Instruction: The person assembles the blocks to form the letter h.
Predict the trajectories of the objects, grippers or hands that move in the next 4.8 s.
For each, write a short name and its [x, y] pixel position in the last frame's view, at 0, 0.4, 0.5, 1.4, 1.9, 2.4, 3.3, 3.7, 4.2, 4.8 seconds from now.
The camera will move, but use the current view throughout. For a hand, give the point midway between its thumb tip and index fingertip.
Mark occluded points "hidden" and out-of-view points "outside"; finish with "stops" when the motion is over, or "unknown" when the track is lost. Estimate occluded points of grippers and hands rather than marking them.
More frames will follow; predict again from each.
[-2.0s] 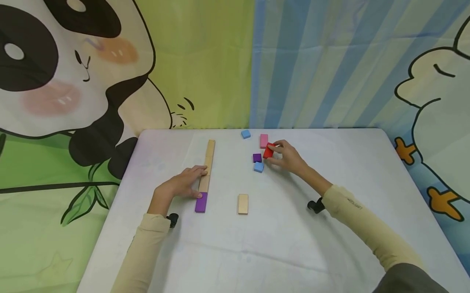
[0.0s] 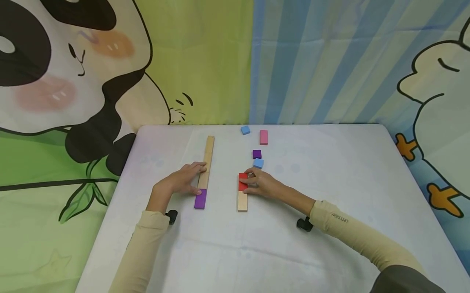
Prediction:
pink rectangular block: [264, 138] [264, 138] [264, 138] [264, 138] [264, 138] [263, 137] [263, 135] [263, 135] [244, 141] [219, 162]
right hand: [241, 188] [239, 188] [239, 188] [239, 187] [247, 168] [261, 140] [262, 134] [261, 138] [242, 141] [216, 162]

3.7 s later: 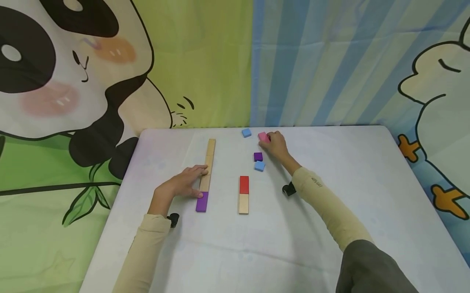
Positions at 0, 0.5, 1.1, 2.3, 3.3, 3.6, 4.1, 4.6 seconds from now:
pink rectangular block: [264, 138] [245, 143] [220, 164] stops
small blue square block: [259, 166] [259, 166] hidden hidden [258, 167] [258, 166] [244, 165] [234, 165]
right hand: [262, 140] [243, 143] [217, 165] [227, 154] [260, 171] [258, 171] [243, 166] [232, 165]

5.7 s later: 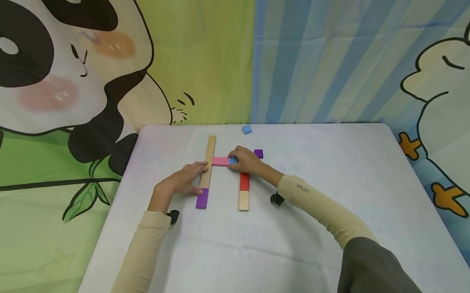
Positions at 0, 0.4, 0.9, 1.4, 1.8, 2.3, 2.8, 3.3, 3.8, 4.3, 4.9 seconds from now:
small purple square block: [258, 153] [258, 153] [258, 153] [258, 153] [258, 154] [251, 158] [242, 162] stops
small blue square block: [247, 129] [247, 129] [247, 129] [247, 129] [247, 129] [247, 129] [247, 129] [247, 129] [247, 130] [249, 135] [244, 166]
right hand: [226, 163] [226, 162] [246, 147] [256, 146] [253, 151] [248, 158] [238, 163] [240, 148] [243, 131] [248, 136] [241, 168]

